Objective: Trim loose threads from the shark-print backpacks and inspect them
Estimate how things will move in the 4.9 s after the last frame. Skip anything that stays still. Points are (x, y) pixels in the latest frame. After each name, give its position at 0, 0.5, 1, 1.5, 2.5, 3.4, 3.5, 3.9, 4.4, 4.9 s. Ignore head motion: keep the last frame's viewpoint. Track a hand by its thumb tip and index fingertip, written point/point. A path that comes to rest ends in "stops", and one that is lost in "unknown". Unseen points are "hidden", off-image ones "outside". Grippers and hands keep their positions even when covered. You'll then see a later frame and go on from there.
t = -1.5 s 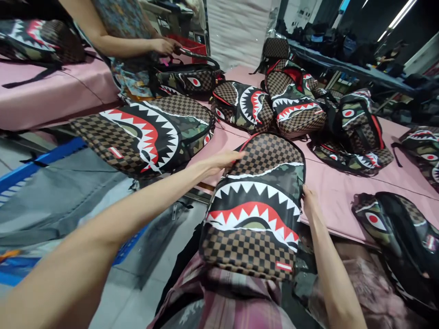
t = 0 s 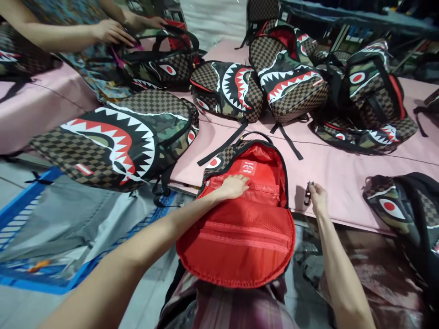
shark-print checkered backpack with red lining: (240, 210) (240, 212) (247, 207) (245, 205) (244, 203) (247, 203) stops
small black thread snips: (308, 194) hidden hidden hidden hidden (267, 177) stops
left hand: (248, 187)/(249, 181) (239, 174)/(240, 166) (248, 185)/(252, 180) (248, 189)/(253, 184) unknown
right hand: (308, 181)/(305, 184) (258, 190)/(263, 181) (263, 169)/(264, 174) (263, 174)/(264, 176) (268, 172)/(270, 171) (265, 177)/(267, 177) stops

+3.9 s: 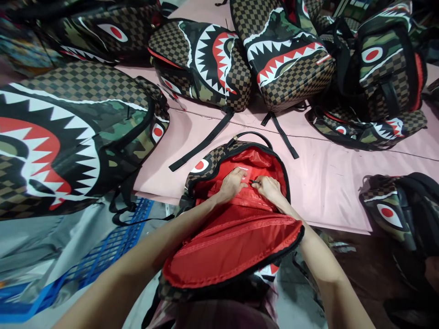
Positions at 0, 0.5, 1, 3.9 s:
shark-print checkered backpack with red lining: (233, 218) (233, 218) (233, 218) (215, 255)
small black thread snips: (255, 183) (255, 182) (255, 181) (227, 237)
right hand: (254, 185)/(256, 184) (254, 184)/(256, 184) (255, 182)/(256, 183) (232, 234)/(224, 221)

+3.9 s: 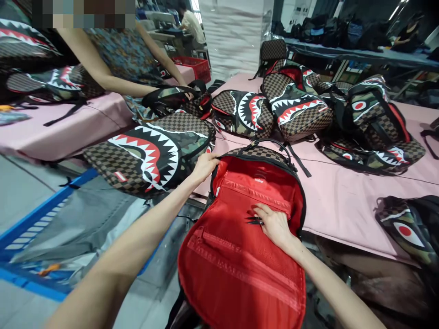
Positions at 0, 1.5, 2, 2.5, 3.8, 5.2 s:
shark-print checkered backpack with red lining: (247, 233) (251, 224) (247, 214) (278, 235) (268, 258) (281, 228)
small black thread snips: (256, 220) (340, 236) hidden hidden (278, 283) (335, 201)
right hand: (260, 217)/(253, 210) (328, 227)/(320, 225) unknown

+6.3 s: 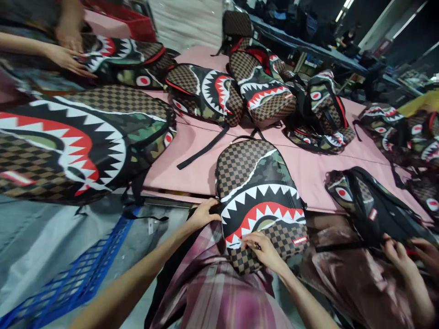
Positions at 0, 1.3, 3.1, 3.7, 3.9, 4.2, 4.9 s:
shark-print checkered backpack with red lining: (259, 203) (209, 237) (156, 224) (237, 217) (228, 228) (212, 231) (219, 229)
small black thread snips: (254, 245) (240, 254) hidden (288, 286) (259, 299) (256, 280) hidden
left hand: (222, 218)/(218, 210) (221, 216)/(222, 210) (74, 226)/(94, 223) unknown
right hand: (246, 243)/(240, 244) (222, 271)/(225, 263) (233, 196)/(229, 201) (279, 249)/(263, 229) (252, 275)/(232, 261) (252, 263)/(224, 246) (224, 253)/(225, 255)

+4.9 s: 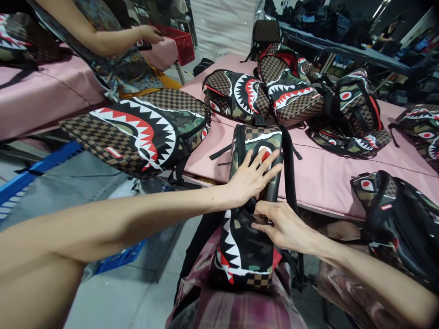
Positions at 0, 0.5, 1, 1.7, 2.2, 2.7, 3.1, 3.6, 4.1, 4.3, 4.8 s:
shark-print checkered backpack with red lining: (252, 206) (260, 199) (261, 195) (253, 196) (249, 200) (289, 197) (291, 155) (319, 145) (327, 144) (315, 147) (328, 155)
small black thread snips: hidden hidden (276, 273) (266, 272) hidden hidden hidden (373, 142) (379, 136) (380, 134) (413, 106)
left hand: (258, 188)/(281, 165) (244, 230)/(246, 232) (242, 241)/(247, 244) (223, 236)/(237, 233) (227, 191)/(226, 178) (284, 170)/(273, 166) (269, 168)/(267, 163) (300, 139)/(292, 117) (293, 171)/(310, 180) (302, 98)/(308, 94) (418, 44)/(407, 70)
right hand: (257, 224)/(259, 225) (274, 238)/(266, 238) (274, 249)/(265, 251) (268, 247)/(257, 242) (265, 231)/(252, 226) (309, 217)/(335, 187) (323, 195)/(319, 184) (360, 132)/(354, 120) (383, 132)/(368, 123) (388, 127)/(369, 115) (412, 100)/(398, 106)

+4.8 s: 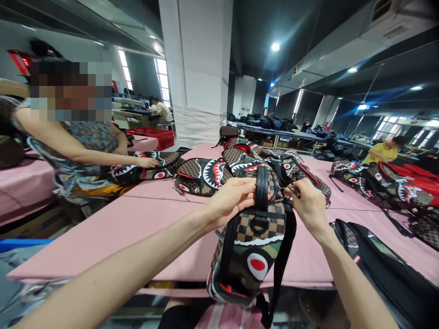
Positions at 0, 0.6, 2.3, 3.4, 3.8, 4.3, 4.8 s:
shark-print checkered backpack with red lining: (252, 238) (247, 233) (245, 232) (235, 228) (244, 219) (249, 214) (255, 214)
small black thread snips: (294, 191) (290, 196) (264, 214) (276, 191) stops
left hand: (260, 184)/(266, 189) (244, 206)/(240, 211) (204, 194)/(203, 202) (236, 158)/(222, 168) (254, 197)/(258, 193) (261, 195)/(260, 197) (254, 185)/(256, 189)
right hand: (291, 189)/(289, 191) (282, 193)/(284, 194) (270, 219)/(265, 212) (269, 191)/(270, 198) (270, 195)/(270, 186) (277, 195)/(276, 194) (277, 194)/(276, 193)

